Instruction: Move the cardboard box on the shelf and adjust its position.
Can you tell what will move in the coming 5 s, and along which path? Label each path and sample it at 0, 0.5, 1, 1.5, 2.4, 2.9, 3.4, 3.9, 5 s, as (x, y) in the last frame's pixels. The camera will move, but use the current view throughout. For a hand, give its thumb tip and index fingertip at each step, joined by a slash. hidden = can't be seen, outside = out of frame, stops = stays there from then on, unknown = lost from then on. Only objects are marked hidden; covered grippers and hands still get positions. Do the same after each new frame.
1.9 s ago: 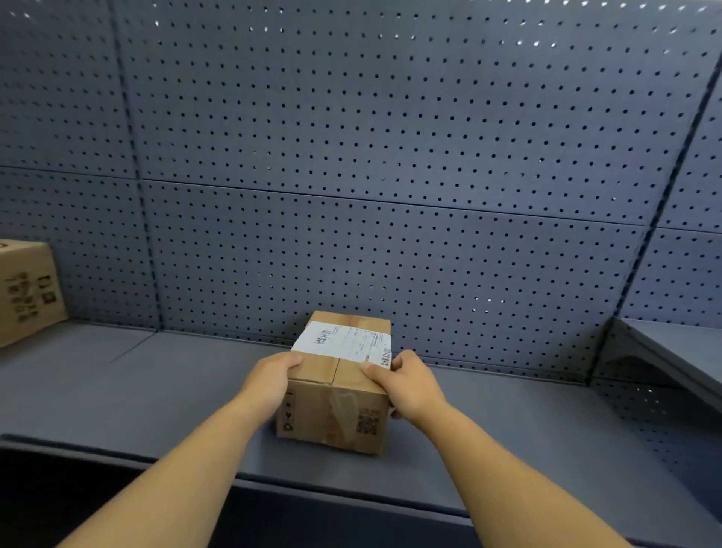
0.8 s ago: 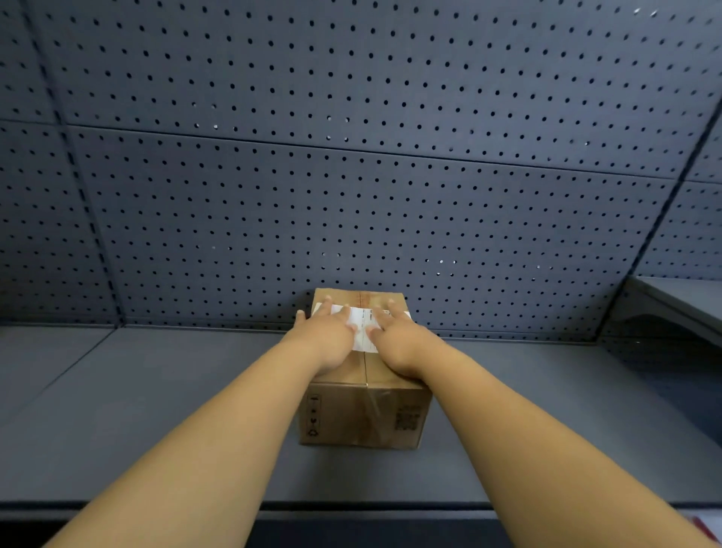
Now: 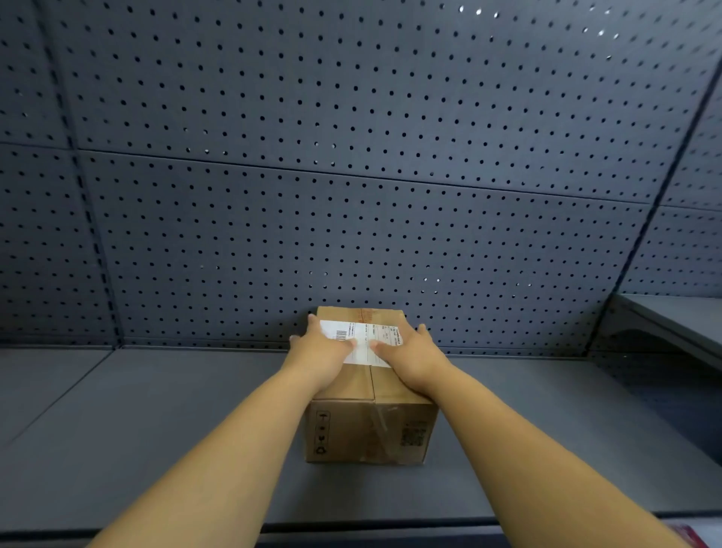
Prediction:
small cardboard box with white shipping label: (367, 386) (359, 367) (341, 341) (342, 341) (339, 342) (341, 341) (337, 333) (330, 386) (336, 392)
left hand: (349, 336)/(311, 311) (327, 308)/(320, 321) (294, 255)/(296, 285) (306, 249)/(312, 225) (322, 258)/(331, 247) (329, 270)/(274, 240) (295, 263)/(289, 263) (284, 290)/(281, 347) (319, 345)/(324, 323)
right hand: (371, 339)/(389, 314) (378, 309)/(411, 311) (398, 262)/(399, 295) (381, 257)/(377, 230) (367, 264)/(360, 254) (357, 273)/(414, 240) (366, 271)/(386, 273) (367, 330)/(396, 341) (348, 348)/(351, 327)

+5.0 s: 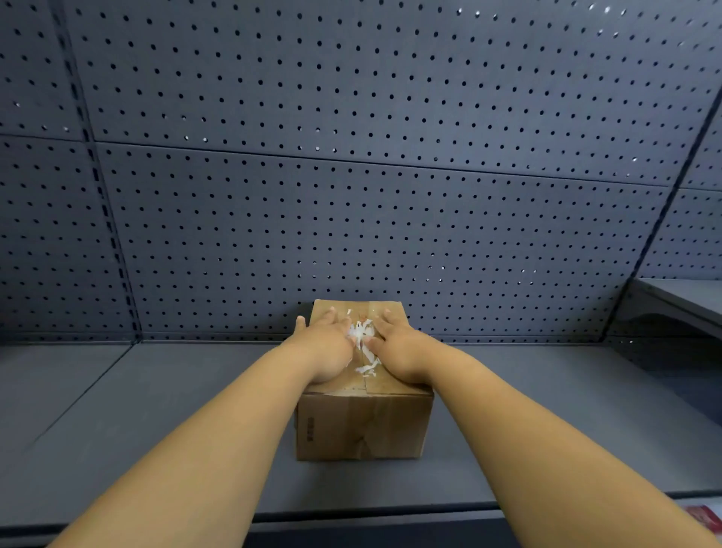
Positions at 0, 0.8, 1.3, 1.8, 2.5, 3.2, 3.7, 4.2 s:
small cardboard box with white shipping label: (362, 381) (362, 379) (364, 348) (364, 359) stops
left hand: (344, 334)/(346, 312) (350, 330)/(303, 303) (335, 299)/(297, 281) (334, 301)/(303, 296) (332, 264)/(343, 235) (351, 266)/(346, 260) (358, 257)/(345, 231) (349, 273)/(315, 245)
right hand: (373, 336)/(374, 316) (366, 333)/(397, 301) (397, 296)/(429, 286) (431, 272)/(436, 296) (372, 261)/(369, 247) (372, 270)/(367, 254) (367, 264)/(382, 234) (377, 260)/(374, 247)

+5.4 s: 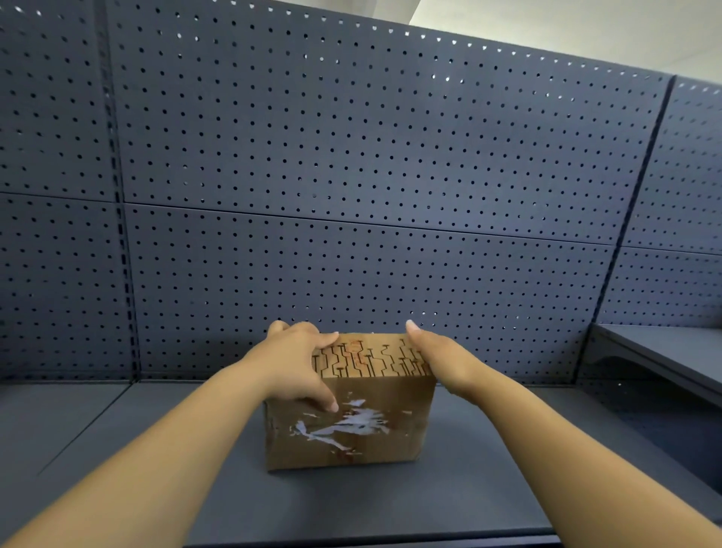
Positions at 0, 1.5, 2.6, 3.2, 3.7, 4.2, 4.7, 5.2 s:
small cardboard box with white shipping label: (351, 400) (342, 400) (344, 368) (344, 368) (335, 405) stops
left hand: (343, 404)/(336, 324) (341, 404)/(335, 327) (281, 335)/(284, 349) (286, 310)/(267, 353) (281, 337)/(264, 355) (314, 333)/(302, 313) (330, 342)/(316, 331) (331, 346)/(316, 329)
right hand: (405, 320)/(393, 347) (358, 342)/(368, 326) (401, 348)/(398, 345) (402, 309)/(400, 344) (395, 343)/(403, 368) (344, 343)/(359, 324) (338, 347)/(354, 333) (339, 348)/(357, 330)

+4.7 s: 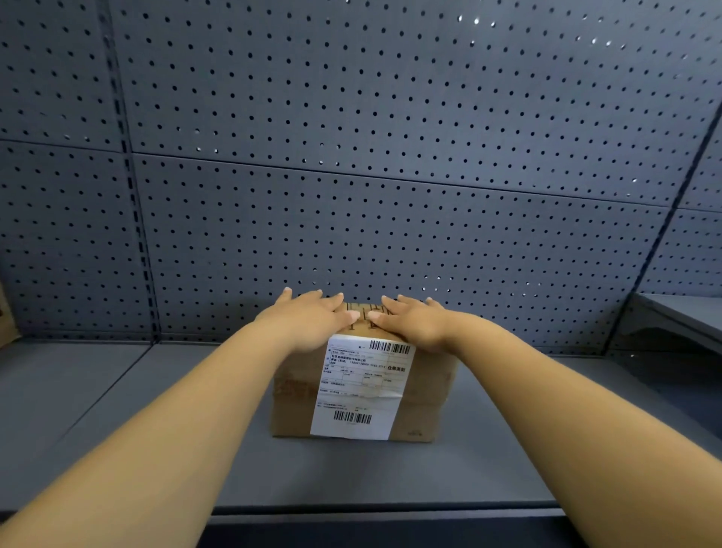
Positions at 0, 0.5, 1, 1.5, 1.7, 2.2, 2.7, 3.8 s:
small cardboard box with white shipping label: (361, 375) (360, 376) (362, 372) (366, 369) (367, 362) (334, 348) (186, 348) (38, 340)
left hand: (358, 307)/(340, 295) (361, 311)/(341, 293) (326, 283)/(290, 284) (337, 372)/(289, 353) (332, 359)/(283, 347) (285, 322)/(268, 331) (120, 309)/(90, 314) outside
right hand: (366, 312)/(380, 298) (368, 313)/(384, 295) (406, 314)/(431, 291) (408, 384)/(424, 346) (413, 358)/(429, 337) (392, 311)/(391, 333) (251, 303)/(267, 318) (89, 308)/(118, 329)

